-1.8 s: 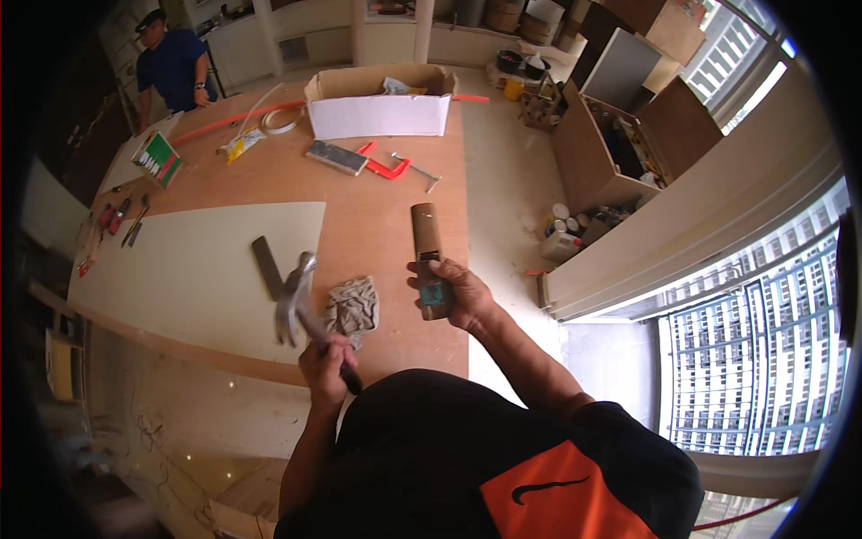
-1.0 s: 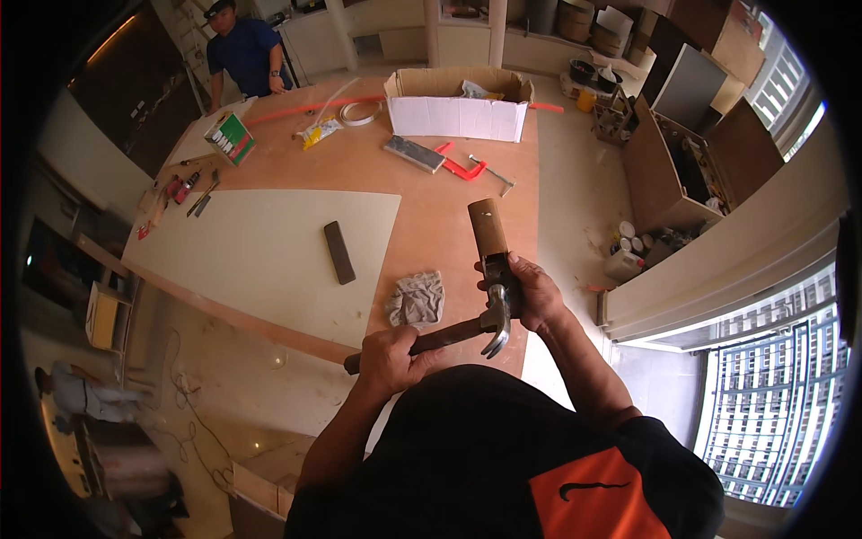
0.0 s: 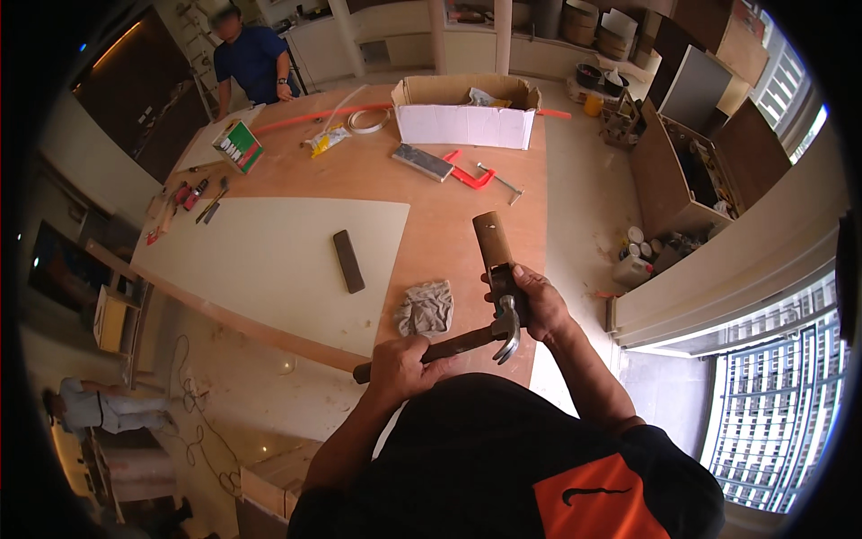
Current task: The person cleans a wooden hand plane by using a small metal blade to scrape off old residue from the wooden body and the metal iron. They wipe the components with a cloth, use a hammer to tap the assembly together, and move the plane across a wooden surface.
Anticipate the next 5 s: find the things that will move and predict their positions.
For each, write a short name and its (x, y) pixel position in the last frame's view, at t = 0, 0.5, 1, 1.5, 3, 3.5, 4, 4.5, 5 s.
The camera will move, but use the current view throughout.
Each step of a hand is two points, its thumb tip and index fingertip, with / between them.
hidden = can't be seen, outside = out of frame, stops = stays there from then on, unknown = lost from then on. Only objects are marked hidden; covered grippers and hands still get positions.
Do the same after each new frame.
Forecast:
wooden hand plane: (500, 267) (496, 274) (495, 279) (491, 287) (505, 277) (494, 274) (472, 287) (508, 298) (493, 303)
claw hammer: (453, 346) (460, 364) (456, 358) (447, 354) (430, 347) (433, 385) (423, 352) (409, 349) (412, 351)
left hand: (457, 358)/(420, 355) (456, 372)/(429, 361) (454, 369)/(432, 357) (447, 368)/(424, 360) (435, 357)/(427, 354) (437, 385)/(424, 363) (433, 353)/(420, 341) (417, 358)/(413, 368) (424, 358)/(418, 363)
right hand: (517, 263)/(493, 265) (516, 267)/(491, 274) (513, 273)/(488, 280) (503, 281)/(484, 287) (502, 270)/(494, 266) (493, 259)/(484, 260) (469, 294)/(463, 284) (501, 296)/(499, 258) (487, 297)/(490, 269)

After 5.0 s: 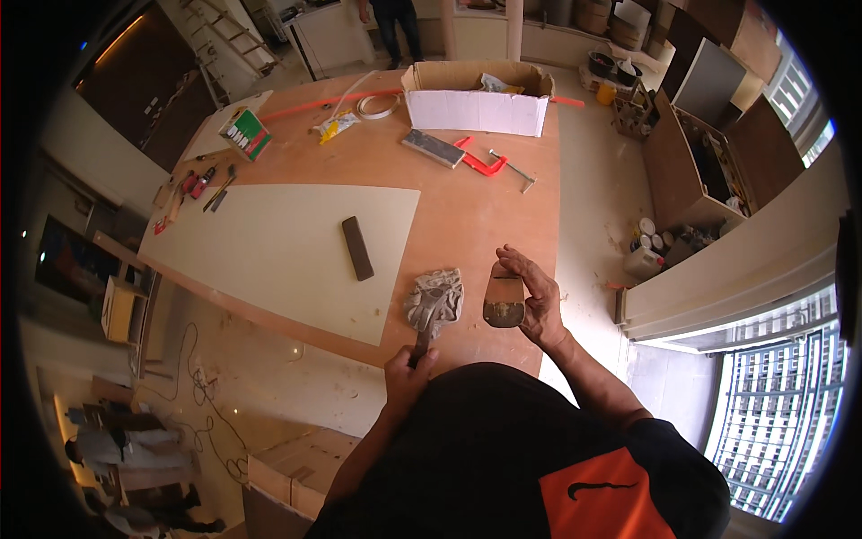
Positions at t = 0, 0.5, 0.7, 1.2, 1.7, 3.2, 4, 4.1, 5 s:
wooden hand plane: (505, 295) (500, 274) (489, 284) (507, 305) (506, 289) (519, 283) (537, 254) (544, 259) (540, 342)
claw hammer: (422, 341) (424, 393) (438, 327) (418, 335) hidden (429, 340) (431, 332) (418, 338) (431, 329)
right hand: (499, 289)/(503, 260) (492, 282)/(493, 272) (487, 300)/(485, 287) (501, 282)/(504, 251) (500, 284)/(505, 255) (513, 282)/(516, 281) (517, 256)/(528, 250) (525, 257)/(536, 251) (529, 333)/(545, 308)

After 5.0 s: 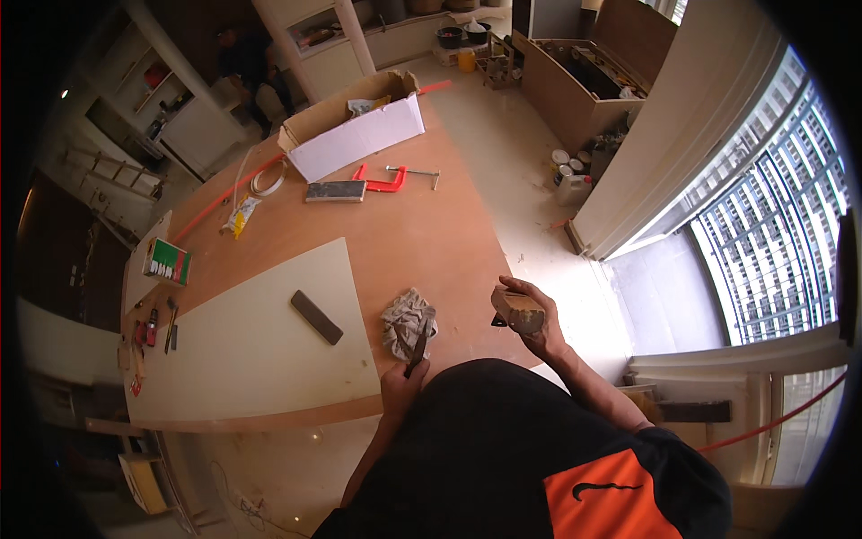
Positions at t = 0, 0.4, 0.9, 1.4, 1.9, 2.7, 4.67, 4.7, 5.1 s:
wooden hand plane: (517, 310) (507, 337) (517, 336) (532, 306) (533, 324) (525, 339) (536, 275) (534, 274) (522, 294)
claw hammer: (418, 352) (426, 343) (439, 328) (455, 313) (450, 320) (447, 331) (436, 330) (436, 330) (450, 335)
left hand: (426, 358)/(416, 370) (433, 352)/(419, 361) (442, 334)/(431, 345) (459, 321)/(448, 328) (452, 331)/(439, 341) (450, 343)/(439, 353) (431, 330)/(436, 347) (431, 329)/(435, 346) (446, 343)/(446, 354)
right hand: (503, 307)/(505, 278) (499, 337)/(520, 296) (516, 330)/(554, 294) (527, 308)/(526, 301) (527, 329)/(524, 322) (520, 331)/(533, 309) (535, 274)/(532, 273) (533, 277)/(530, 276) (540, 287)/(520, 288)

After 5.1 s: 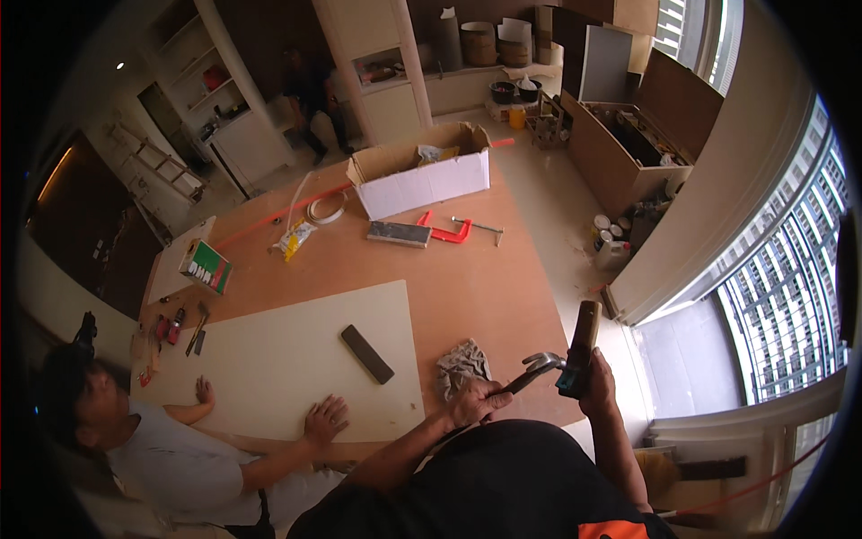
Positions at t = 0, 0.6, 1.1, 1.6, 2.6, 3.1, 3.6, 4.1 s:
wooden hand plane: (579, 350) (572, 341) (570, 337) (564, 332) (568, 326) (517, 364) (527, 358) (528, 357)
claw hammer: (512, 385) (518, 413) (506, 399) (506, 392) (462, 400) (449, 413) stops
left hand: (509, 392)/(505, 403) (521, 418)/(509, 398) (509, 406)/(494, 391) (511, 407)/(496, 391) (471, 408)/(455, 407) (453, 423)/(439, 428) (450, 417)/(432, 424) (452, 416)/(436, 421)
right hand: (597, 344)/(577, 345) (589, 338)/(569, 338) (593, 336)/(567, 331) (584, 333)/(559, 332) (566, 347)/(553, 323) (511, 368)/(509, 336) (521, 359)/(531, 320) (522, 355)/(533, 322)

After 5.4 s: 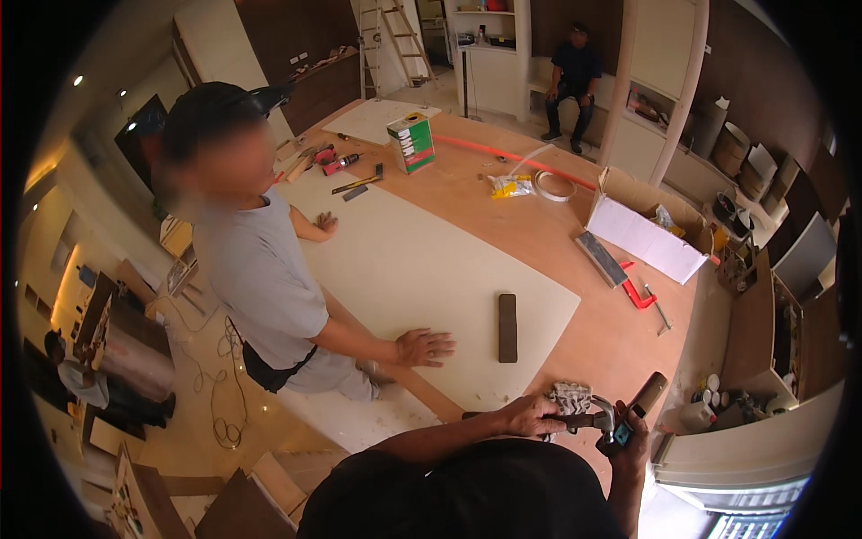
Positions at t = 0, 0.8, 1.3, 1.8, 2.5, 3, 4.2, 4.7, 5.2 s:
wooden hand plane: (633, 414) (637, 412) (643, 410) (732, 432) (632, 435) (628, 434) (664, 431) (693, 426) (697, 419)
claw hammer: (572, 420) (550, 376) (566, 438) (551, 423) (547, 419) (548, 420) (553, 415) (535, 418) (533, 415)
left hand: (561, 427)/(557, 420) (556, 377)/(550, 392) (567, 444)/(557, 441) (551, 434)/(543, 435) (546, 434)/(539, 433) (548, 432)/(540, 432) (560, 421)/(570, 410) (544, 428)/(548, 417) (547, 426)/(547, 414)
right hand: (634, 410)/(629, 404) (642, 403)/(631, 396) (645, 403)/(634, 398) (721, 433)/(739, 403) (622, 433)/(664, 397) (618, 431)/(659, 400) (653, 424)/(657, 429) (729, 425)/(695, 397) (732, 418)/(698, 394)

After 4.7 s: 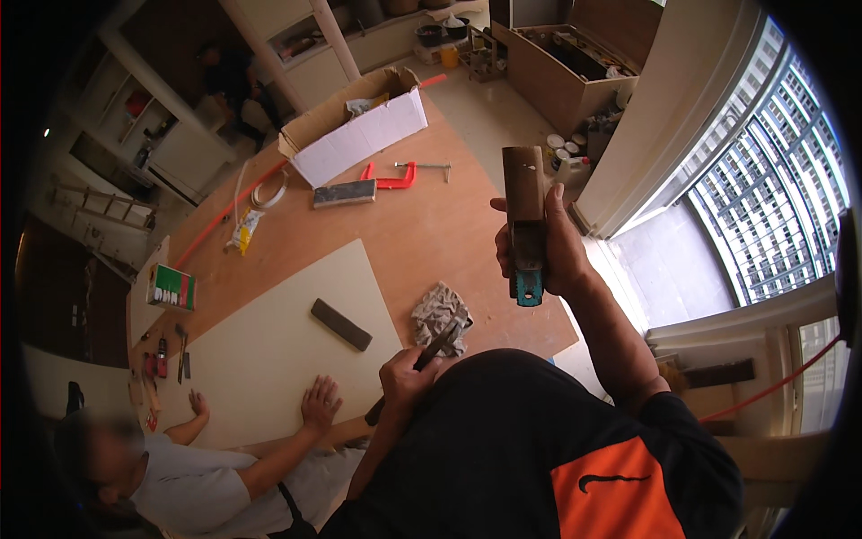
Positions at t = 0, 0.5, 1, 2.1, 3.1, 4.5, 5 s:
wooden hand plane: (527, 222) (520, 215) (503, 223) (531, 274) (472, 321) (479, 317) (525, 296)
claw hammer: (426, 356) (421, 356) (457, 349) (433, 284) (425, 278) stops
left hand: (436, 357)/(428, 347) (435, 353)/(425, 346) (457, 348)/(444, 329) (435, 291)/(426, 284) (464, 311)/(458, 287) (471, 321)/(472, 303) (372, 317)/(357, 323)
right hand: (561, 180)/(496, 202) (553, 173)/(493, 199) (508, 210)/(493, 216) (523, 277)/(522, 269) (460, 323)/(463, 278) (469, 319)/(471, 281) (514, 301)/(520, 299)

